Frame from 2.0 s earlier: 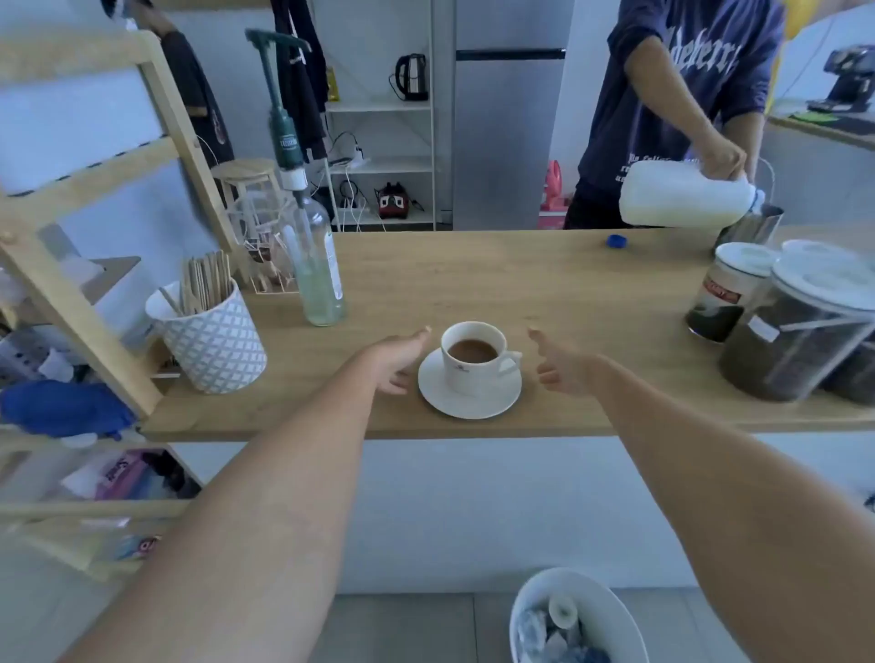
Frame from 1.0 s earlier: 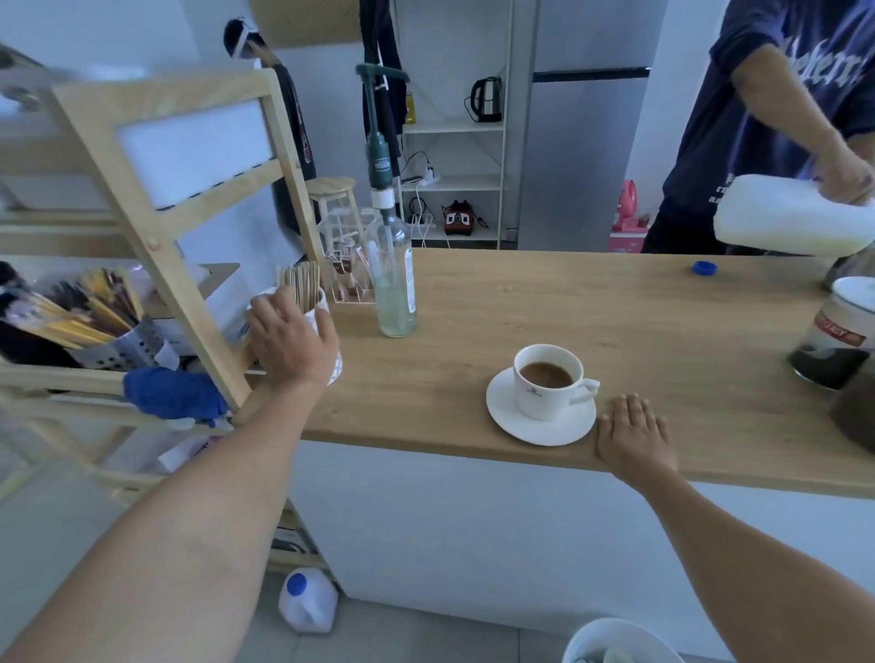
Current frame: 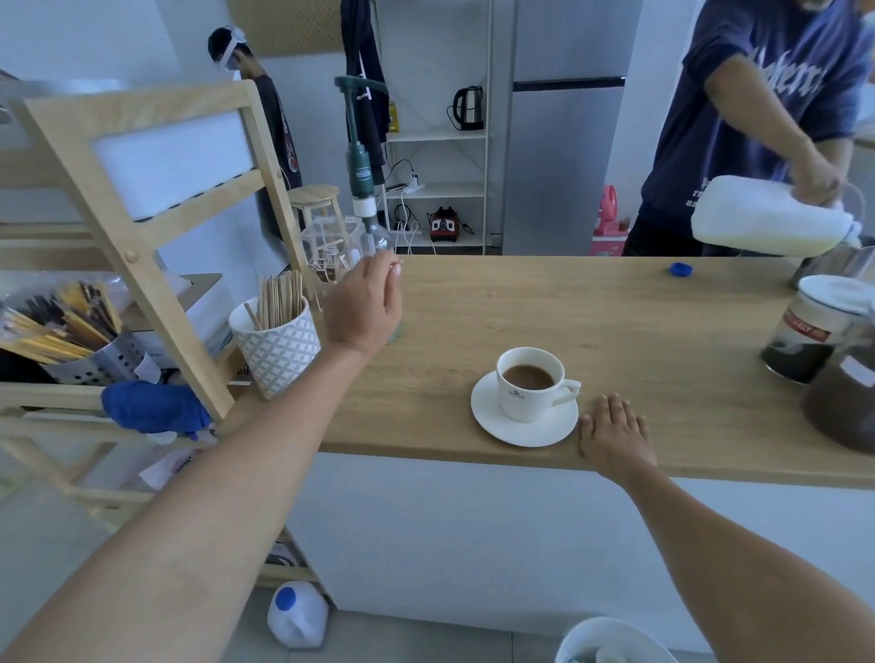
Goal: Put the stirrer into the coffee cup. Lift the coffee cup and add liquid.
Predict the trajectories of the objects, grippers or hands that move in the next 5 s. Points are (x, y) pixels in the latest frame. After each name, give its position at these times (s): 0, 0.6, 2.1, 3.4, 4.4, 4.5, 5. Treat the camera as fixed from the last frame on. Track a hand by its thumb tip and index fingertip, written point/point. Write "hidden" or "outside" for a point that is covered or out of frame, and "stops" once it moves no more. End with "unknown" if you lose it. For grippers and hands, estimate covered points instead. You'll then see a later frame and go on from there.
white coffee cup: (529, 385) (529, 385) (529, 385) (431, 341) (431, 340) (431, 340) (417, 288)
white saucer: (524, 407) (524, 407) (518, 407) (443, 372) stops
wooden stirrer: (398, 262) (488, 380) (476, 407) (423, 369) hidden hidden (416, 363)
left hand: (386, 265)/(389, 271) (483, 408)/(481, 414) (507, 366)/(488, 386) (411, 327)/(399, 347) (375, 298)/(421, 315) (372, 297)/(420, 317) (353, 238)/(412, 269)
right hand: (589, 414)/(606, 396) (590, 415)/(607, 395) (561, 378)/(568, 407) (460, 338)/(466, 357) (466, 326)/(455, 342) (465, 327)/(456, 343) (453, 276)/(448, 292)

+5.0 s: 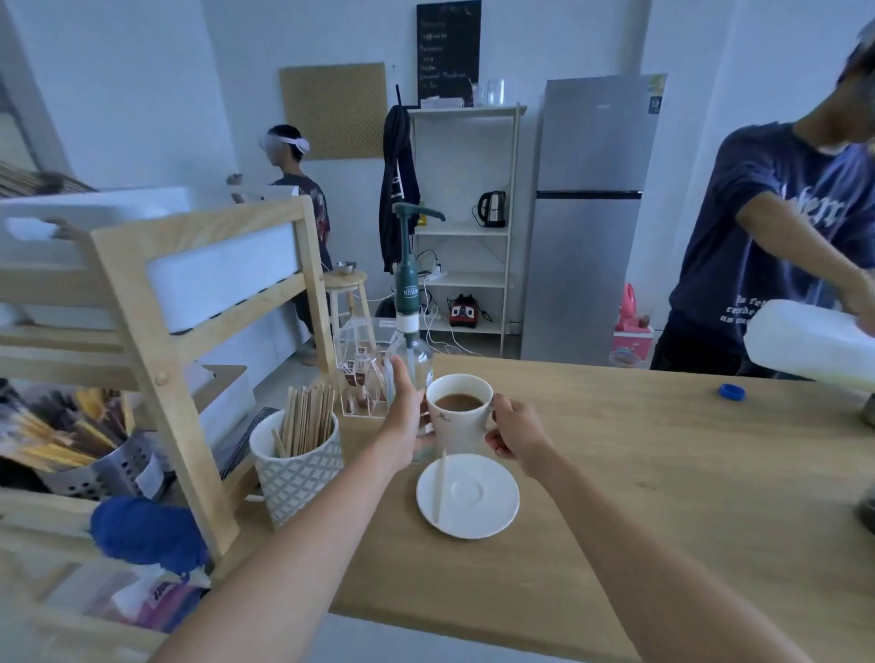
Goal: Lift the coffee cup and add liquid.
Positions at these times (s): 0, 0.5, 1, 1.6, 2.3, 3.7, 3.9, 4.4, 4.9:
white coffee cup: (459, 413) (453, 304) (448, 272) (451, 255) (444, 260) (453, 270) (453, 281) (469, 346) (469, 436)
left hand: (395, 356)/(455, 390) (394, 237)/(450, 287) (390, 154)/(388, 206) (443, 170)/(429, 178) (438, 206)/(419, 212) (384, 139)/(365, 174) (387, 198)/(397, 249) (404, 279)/(444, 345) (409, 371)/(444, 432)
right hand: (498, 399)/(493, 419) (497, 294)/(486, 314) (491, 258)/(483, 280) (493, 246)/(487, 265) (484, 248)/(478, 269) (497, 254)/(487, 277) (498, 265)/(487, 288) (509, 330)/(504, 351) (503, 424)/(503, 444)

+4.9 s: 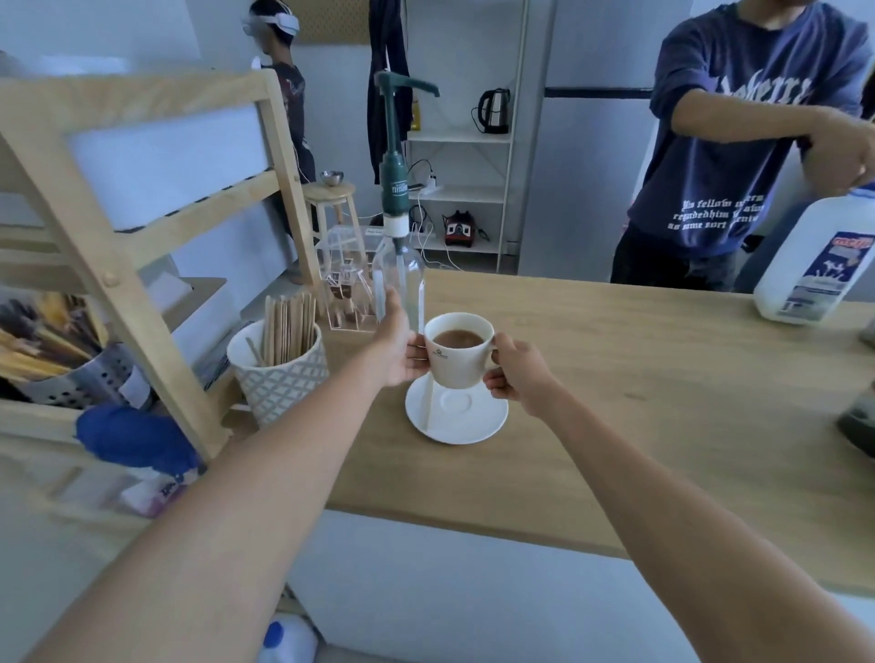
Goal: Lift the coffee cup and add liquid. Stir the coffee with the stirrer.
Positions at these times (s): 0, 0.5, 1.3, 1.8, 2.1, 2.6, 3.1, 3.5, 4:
white coffee cup: (458, 350) (459, 382) stops
wooden stirrer: (429, 399) (429, 399) hidden hidden hidden (483, 350) (477, 353) (475, 361) (459, 362)
left hand: (396, 283)/(434, 348) (405, 321)/(434, 374) (392, 404)/(386, 385) stops
right hand: (495, 339)/(493, 359) (494, 376)/(485, 388) (449, 417)/(439, 412) (451, 414)/(433, 410) (437, 403)/(427, 405) (519, 297)/(510, 305) (478, 296)/(479, 306) (474, 296)/(475, 306) (466, 297)/(468, 305)

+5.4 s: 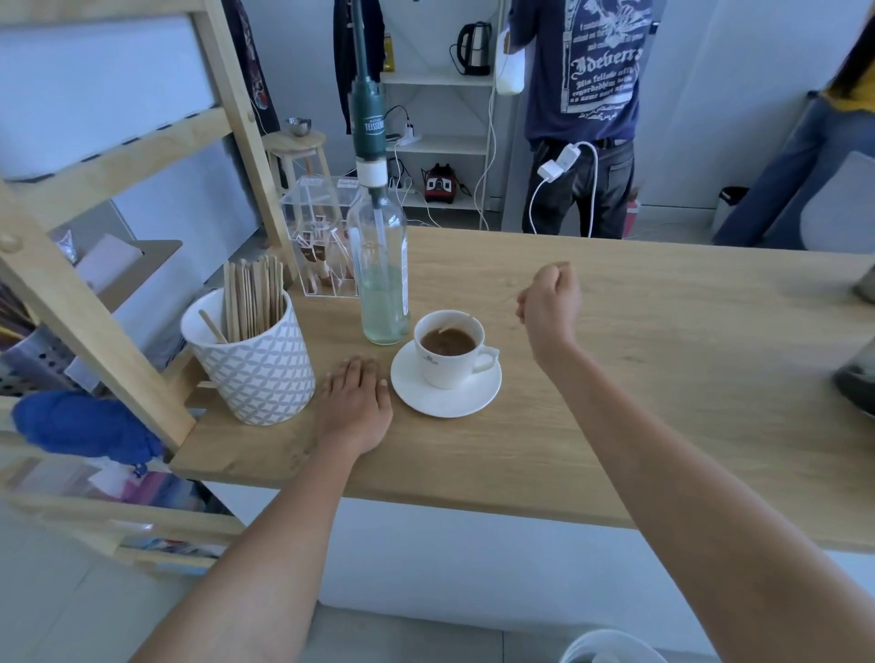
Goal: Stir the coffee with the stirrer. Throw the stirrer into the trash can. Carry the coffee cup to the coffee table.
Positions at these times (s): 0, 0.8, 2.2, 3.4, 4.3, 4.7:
wooden stirrer: (479, 314) (490, 322) outside hidden hidden hidden
left hand: (380, 377)/(370, 353) (381, 370)/(366, 345) (647, 565)/(628, 498) (536, 507)/(526, 446) (411, 301)/(407, 345) (434, 313)/(415, 350)
right hand: (550, 280)/(538, 284) (557, 327)/(548, 325) outside (671, 556)/(719, 516) (502, 349)/(498, 364) (476, 349)/(491, 374)

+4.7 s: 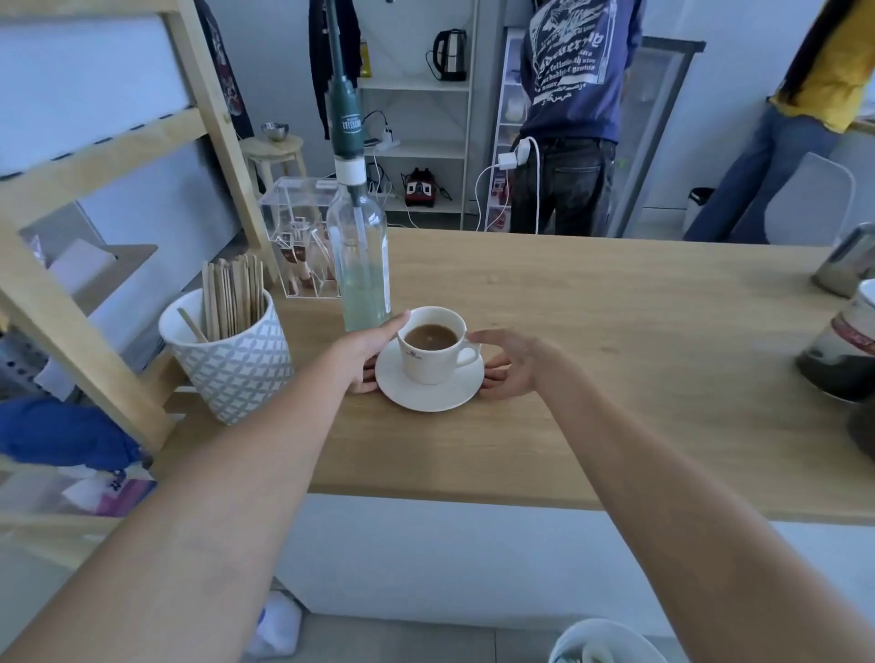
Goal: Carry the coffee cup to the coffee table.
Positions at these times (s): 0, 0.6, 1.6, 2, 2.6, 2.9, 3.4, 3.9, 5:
white coffee cup: (431, 346) (439, 353) (791, 604) outside hidden hidden hidden hidden hidden
white saucer: (429, 373) (437, 384) (763, 645) outside hidden hidden hidden hidden hidden
left hand: (416, 309)/(398, 347) (422, 320)/(401, 360) (773, 536)/(700, 583) outside unknown
right hand: (458, 343)/(474, 368) (471, 345)/(477, 371) outside/(828, 652) outside unknown

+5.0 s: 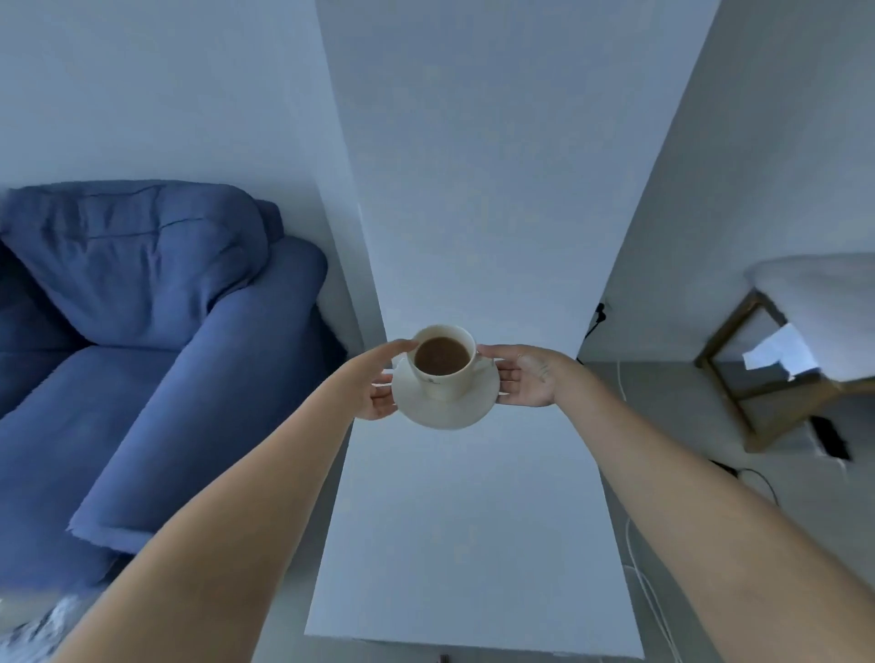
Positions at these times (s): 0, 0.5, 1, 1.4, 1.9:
white coffee cup: (442, 362) (470, 380) (472, 415) (470, 429) (470, 437)
white saucer: (444, 387) (469, 399) (472, 425) (470, 438) (470, 443)
left hand: (426, 345)/(409, 376) (454, 365)/(442, 383) (456, 407)/(451, 419) (456, 418)/(449, 430) (455, 425)/(449, 437)
right hand: (475, 353)/(479, 367) (497, 376)/(497, 382) (495, 414)/(496, 414) (494, 426)/(502, 433) (492, 431)/(502, 439)

